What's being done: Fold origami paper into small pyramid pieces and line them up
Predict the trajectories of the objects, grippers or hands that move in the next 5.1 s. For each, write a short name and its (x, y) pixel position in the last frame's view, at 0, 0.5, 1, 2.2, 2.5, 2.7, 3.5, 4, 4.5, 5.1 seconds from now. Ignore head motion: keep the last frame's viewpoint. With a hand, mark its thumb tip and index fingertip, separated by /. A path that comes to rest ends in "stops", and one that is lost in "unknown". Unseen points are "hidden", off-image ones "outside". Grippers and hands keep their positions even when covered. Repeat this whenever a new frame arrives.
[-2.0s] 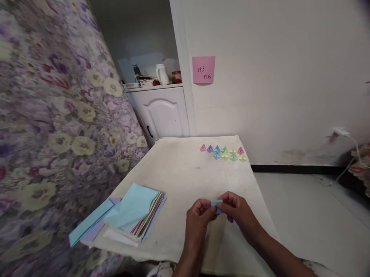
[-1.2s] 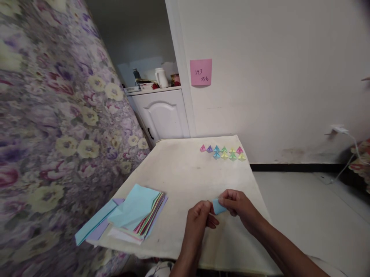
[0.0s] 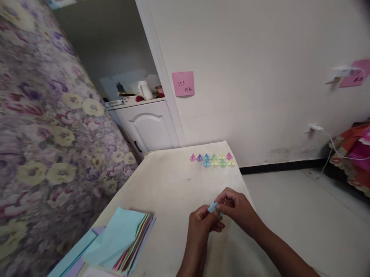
small folded blue origami piece: (213, 208) (208, 212) (208, 212) (214, 217) (214, 218) (212, 217) (211, 217) (213, 219) (210, 218) (209, 217)
left hand: (220, 209)/(220, 215) (214, 215)/(216, 218) (207, 211)/(215, 216) (215, 215)/(216, 220) (215, 216)/(215, 221) (212, 213)/(215, 219) (210, 214)/(212, 220) (210, 222)/(215, 223) (207, 215)/(210, 219) (206, 216)/(209, 219)
right hand: (218, 207)/(217, 206) (213, 213)/(213, 217) (216, 214)/(212, 219) (214, 207)/(218, 209) (215, 208)/(217, 211) (213, 211)/(215, 216) (210, 219)/(214, 221) (213, 221)/(216, 222) (210, 215)/(213, 215) (208, 217)/(213, 215)

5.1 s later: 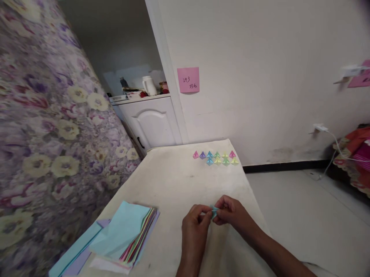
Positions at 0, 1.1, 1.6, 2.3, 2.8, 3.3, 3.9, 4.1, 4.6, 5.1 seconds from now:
small folded blue origami piece: (214, 212) (210, 214) (209, 217) (213, 219) (212, 215) (213, 212) (215, 211) (213, 215) stops
left hand: (212, 211)/(214, 214) (206, 214)/(206, 207) (206, 218)/(211, 216) (210, 220)/(215, 223) (211, 215)/(211, 221) (213, 217)/(212, 224) (210, 214)/(210, 203) (214, 219)/(220, 213) (213, 219)/(220, 217) (209, 217)/(212, 215)
right hand: (214, 211)/(218, 210) (216, 216)/(216, 216) (218, 219)/(214, 218) (221, 215)/(211, 206) (216, 211)/(214, 211) (221, 215)/(219, 215) (224, 212)/(221, 216) (222, 214)/(220, 219) stops

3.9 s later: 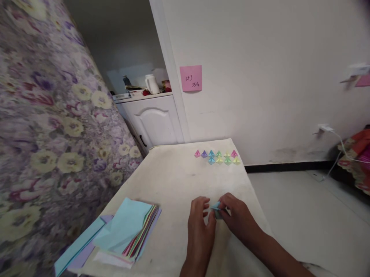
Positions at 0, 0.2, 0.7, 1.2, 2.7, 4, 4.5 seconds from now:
small folded blue origami piece: (216, 209) (214, 214) (215, 214) (215, 213) (213, 224) (216, 226) (214, 228)
left hand: (211, 212)/(211, 201) (215, 217)/(221, 211) (214, 217)/(221, 216) (210, 215)/(213, 213) (210, 222)/(212, 225) (203, 224)/(207, 225) (204, 224)/(206, 228)
right hand: (225, 211)/(223, 214) (224, 212)/(221, 217) (223, 213)/(221, 218) (225, 214)/(222, 217) (219, 220)/(219, 227) (221, 226)/(218, 226) (217, 219)/(219, 226)

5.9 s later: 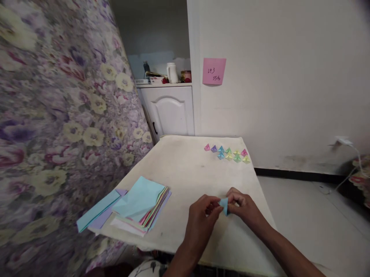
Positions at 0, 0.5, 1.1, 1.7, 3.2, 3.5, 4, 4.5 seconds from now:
small folded blue origami piece: (224, 205) (225, 207) (224, 213) (224, 214) (227, 212) (228, 212) (220, 202) (219, 203)
left hand: (221, 208)/(222, 203) (223, 206)/(222, 207) (213, 200)/(215, 203) (214, 204)/(217, 210) (221, 207)/(224, 212) (223, 209)/(224, 212) (216, 200)/(216, 203) (212, 203)/(215, 205)
right hand: (225, 204)/(229, 210) (224, 206)/(230, 213) (227, 206)/(228, 213) (229, 211)/(226, 213) (239, 207)/(235, 204) (242, 204)/(238, 203) (239, 206)/(236, 205) (233, 203)/(224, 200)

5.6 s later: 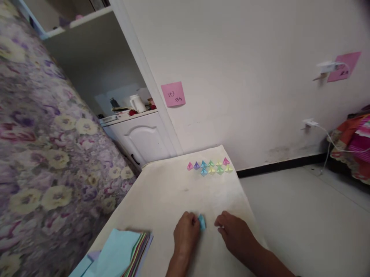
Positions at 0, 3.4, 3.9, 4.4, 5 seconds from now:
small folded blue origami piece: (202, 222) (196, 172) (196, 172) (197, 175) (197, 175)
left hand: (194, 220)/(197, 224) (194, 176)/(193, 172) (193, 177)/(193, 173) (195, 197)/(195, 189) (192, 267)/(198, 242)

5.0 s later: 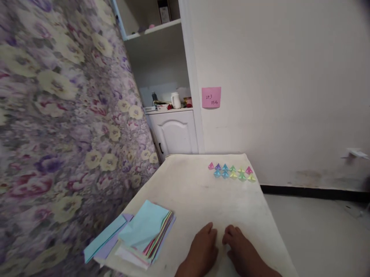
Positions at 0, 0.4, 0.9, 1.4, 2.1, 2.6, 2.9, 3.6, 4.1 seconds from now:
light blue paper sheet: (145, 225) (145, 225) (145, 225) (145, 225) (146, 222) (144, 222) (142, 219) (207, 212) (235, 205)
left hand: (213, 250)/(218, 231) (203, 252)/(210, 246) (150, 223)/(155, 222) (141, 242)/(146, 238) (163, 224)/(160, 223) (161, 223)/(160, 222) (156, 223)/(158, 224) (203, 230)/(211, 223) (226, 232)/(235, 227)
right hand: (237, 254)/(224, 246) (228, 244)/(223, 247) (225, 241)/(224, 247) (224, 244)/(226, 251) (226, 241)/(225, 248) (228, 240)/(225, 245) (228, 241)/(224, 245) (228, 218)/(222, 225) (246, 207)/(238, 201)

